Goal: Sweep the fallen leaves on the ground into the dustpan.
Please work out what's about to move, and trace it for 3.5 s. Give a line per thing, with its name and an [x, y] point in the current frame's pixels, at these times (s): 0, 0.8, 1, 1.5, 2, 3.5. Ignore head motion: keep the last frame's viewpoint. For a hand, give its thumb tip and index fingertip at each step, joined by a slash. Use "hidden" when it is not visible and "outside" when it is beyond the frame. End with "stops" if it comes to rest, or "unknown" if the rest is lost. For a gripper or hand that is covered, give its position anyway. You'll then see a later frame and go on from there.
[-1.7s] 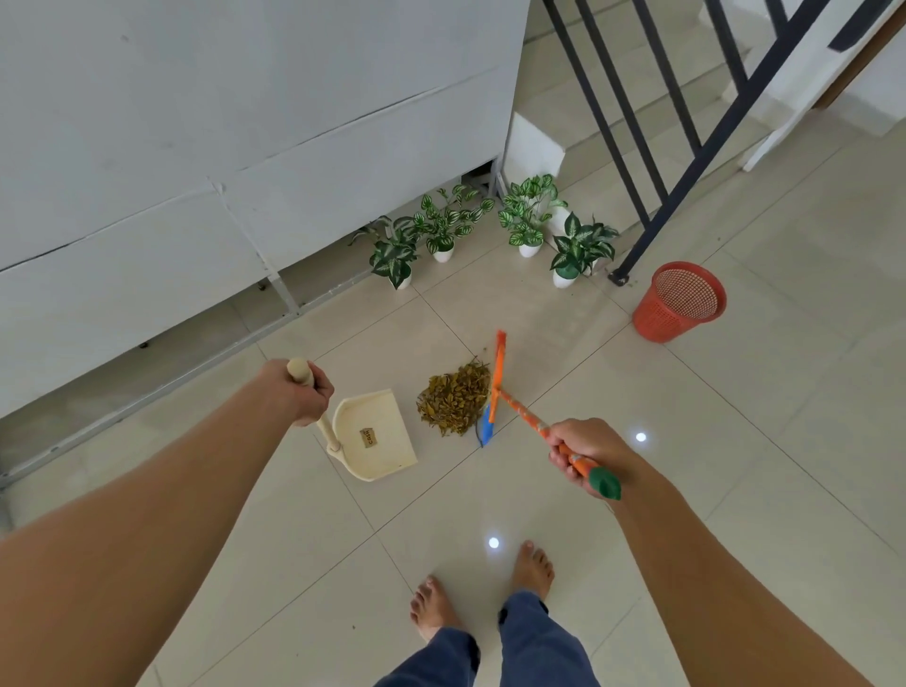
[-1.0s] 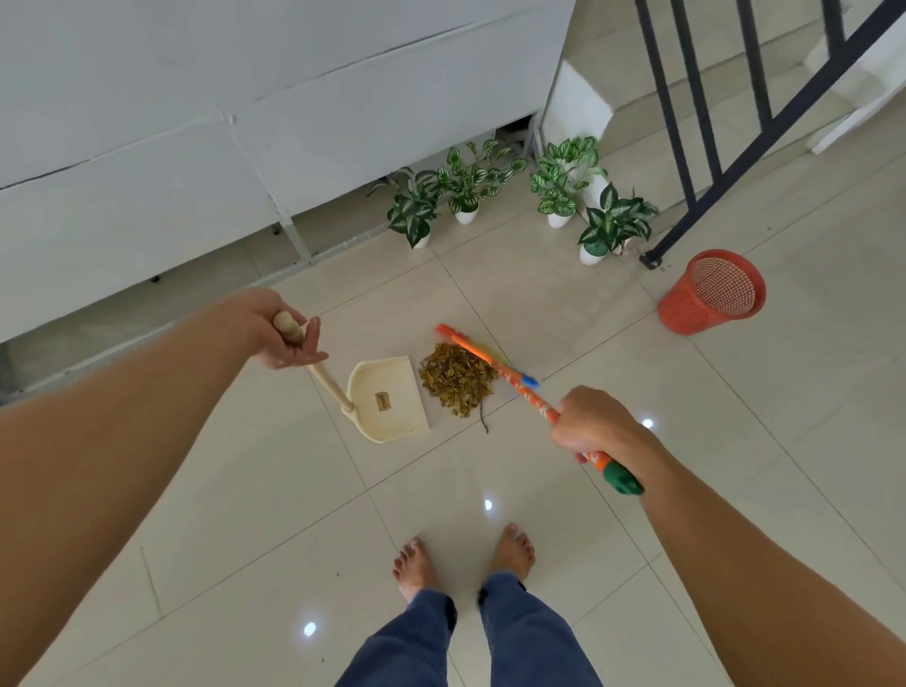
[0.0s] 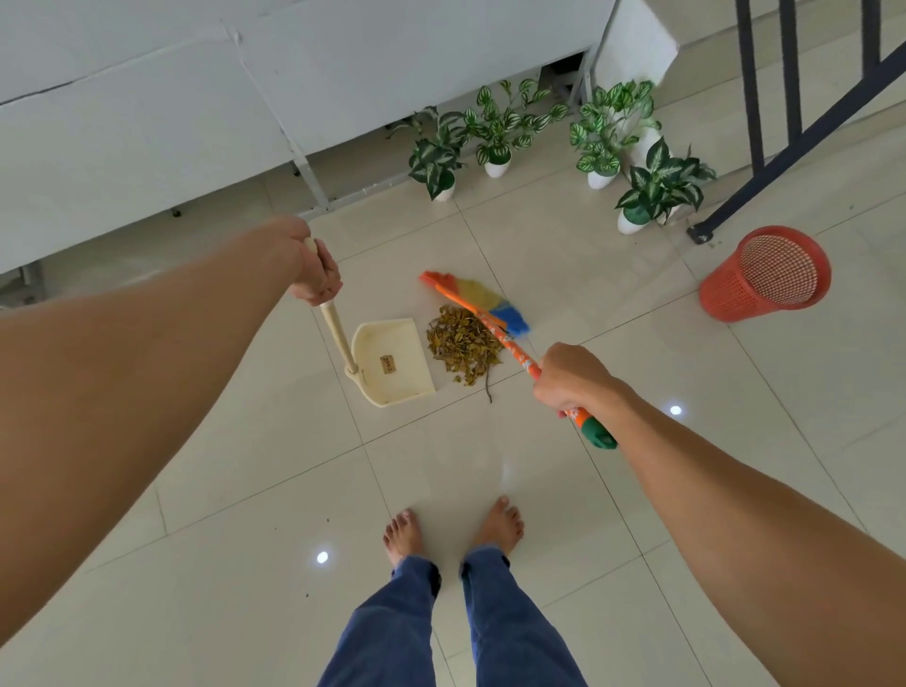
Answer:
orange broom with multicolored bristles: [507, 341] [422, 361] [408, 367] [477, 362] [438, 379] [402, 399]
pile of dry leaves: [463, 343] [390, 367] [381, 368] [351, 379] [351, 379] [341, 394]
right hand: [548, 388]/[551, 389] [486, 435]/[474, 405] [453, 437]/[446, 429] [509, 434]/[506, 425] [494, 462]/[485, 437] [459, 470]/[450, 442]

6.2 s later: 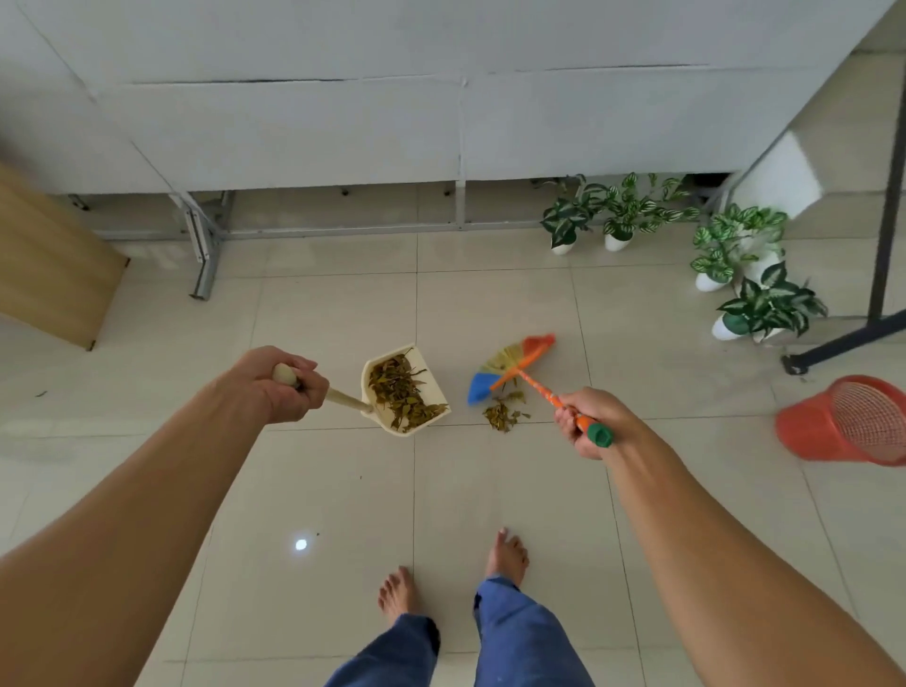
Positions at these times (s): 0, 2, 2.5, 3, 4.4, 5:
orange broom with multicolored bristles: [535, 384] [721, 418] [684, 427] [666, 407] [611, 407] [574, 415]
cream long-handled dustpan: [396, 391] hidden [527, 390] [524, 383] [519, 382] [508, 387]
pile of dry leaves: [401, 392] hidden [530, 390] [526, 385] [525, 382] [513, 387]
right hand: [559, 404]/[550, 401] [756, 476]/[751, 489] [726, 485]/[718, 496] [701, 459]/[695, 459] [646, 463]/[640, 465] [617, 477]/[609, 475]

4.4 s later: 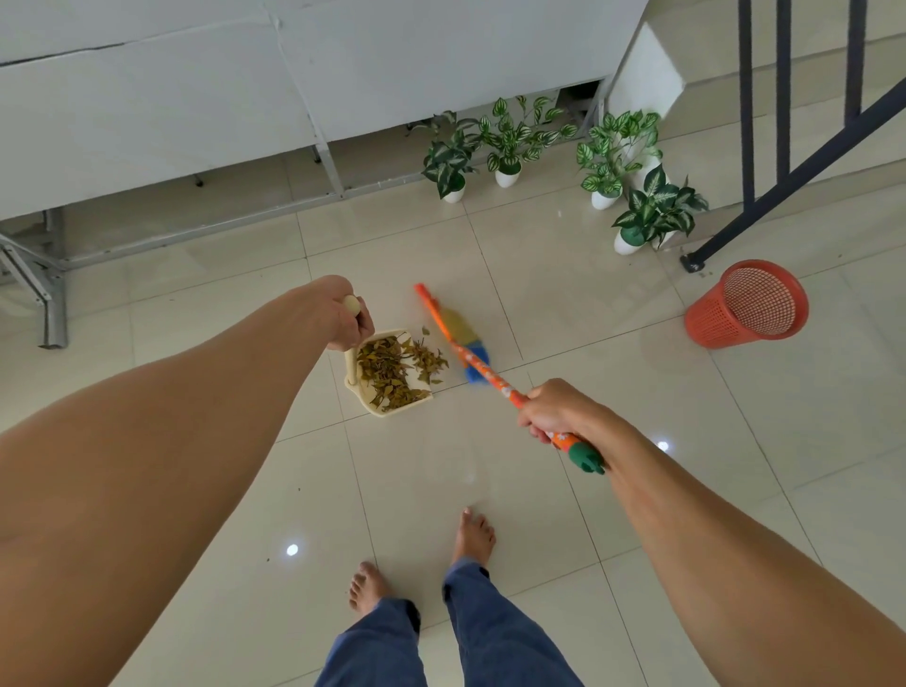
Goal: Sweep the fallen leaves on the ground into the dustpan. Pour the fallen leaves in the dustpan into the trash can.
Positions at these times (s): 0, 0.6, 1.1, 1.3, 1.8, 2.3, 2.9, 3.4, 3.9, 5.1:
orange broom with multicolored bristles: [487, 374] [447, 395] [452, 398] [425, 411] [352, 449] [459, 463] [756, 614] outside outside outside
cream long-handled dustpan: [384, 373] [368, 383] hidden hidden hidden [326, 430] [581, 520] outside outside outside
pile of dry leaves: [391, 371] [374, 382] hidden hidden hidden [330, 431] [591, 523] outside outside outside
left hand: [356, 311]/[355, 306] [357, 329]/[355, 317] unknown
right hand: [529, 426]/[528, 426] [499, 452]/[495, 449] [499, 469]/[500, 467] [466, 468]/[467, 479] [415, 520]/[414, 509] [488, 544]/[481, 546] outside outside outside outside

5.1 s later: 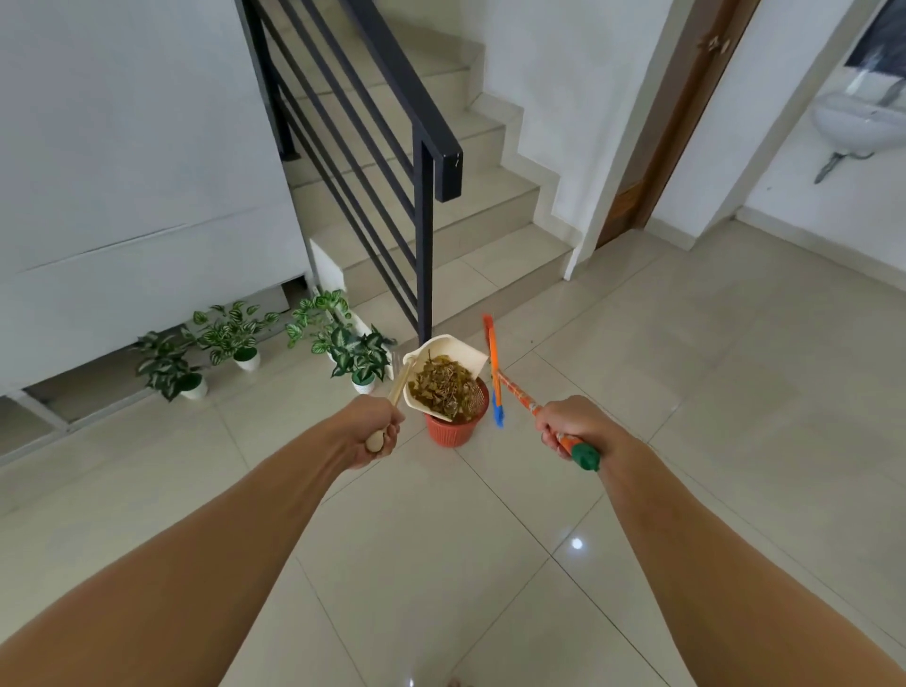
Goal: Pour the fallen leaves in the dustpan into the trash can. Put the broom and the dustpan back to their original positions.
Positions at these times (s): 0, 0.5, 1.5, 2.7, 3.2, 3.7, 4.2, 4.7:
orange broom with multicolored bristles: [515, 391] [534, 388] [541, 383] [537, 381] [434, 411] [87, 616] outside outside
cream long-handled dustpan: [437, 375] [458, 364] [460, 368] [458, 361] [334, 390] outside outside outside
pile of dry leaves: [443, 387] [466, 402] [450, 415] [450, 415] [450, 415] [450, 415] hidden hidden
left hand: [394, 426]/[394, 421] [418, 428]/[423, 424] [417, 451]/[412, 436] [413, 431]/[415, 424] [262, 449]/[257, 444] outside outside outside
right hand: [547, 432]/[540, 430] [562, 425]/[556, 424] [562, 415]/[555, 412] [558, 412]/[549, 410] [455, 433]/[450, 425] [103, 630]/[94, 609] outside outside

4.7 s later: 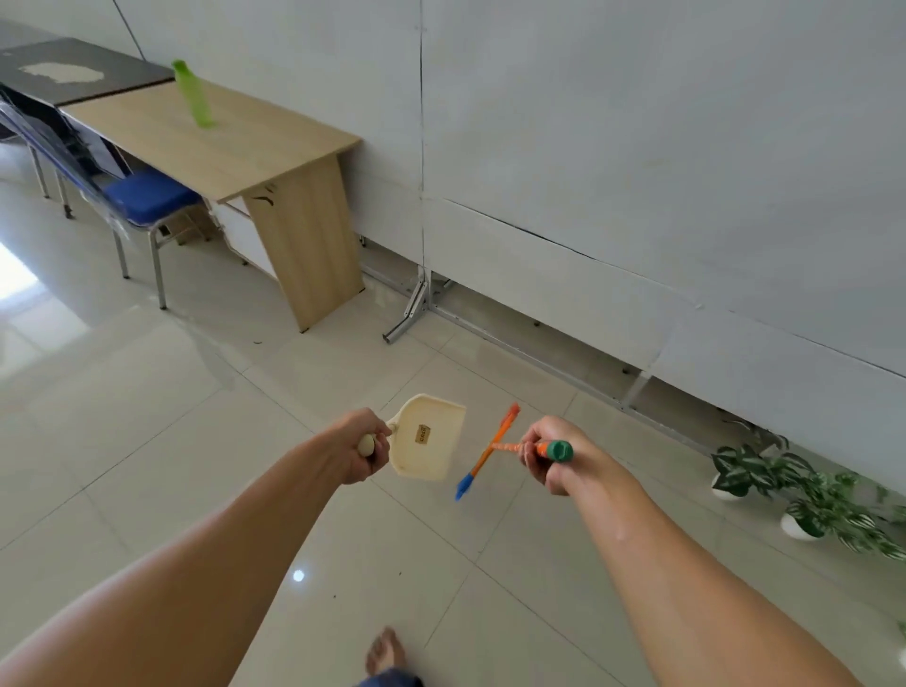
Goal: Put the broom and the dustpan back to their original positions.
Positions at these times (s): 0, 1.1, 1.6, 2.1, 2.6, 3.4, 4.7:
orange broom with multicolored bristles: [507, 448] [460, 266] [454, 215] [452, 196] [457, 193] [457, 207] [456, 212]
cream long-handled dustpan: [422, 436] [418, 255] [431, 224] [433, 216] stops
left hand: [385, 441]/[386, 439] [401, 248]/[402, 247] [424, 201]/[425, 198] [447, 184]/[447, 185] [457, 179]/[452, 179] [475, 173]/[474, 174] [463, 183]/[464, 175]
right hand: [530, 449]/[516, 438] [465, 255]/[462, 261] [464, 193]/[453, 197] [458, 181]/[456, 184] [465, 175]/[469, 183] [473, 183]/[474, 188] [464, 190]/[476, 190]

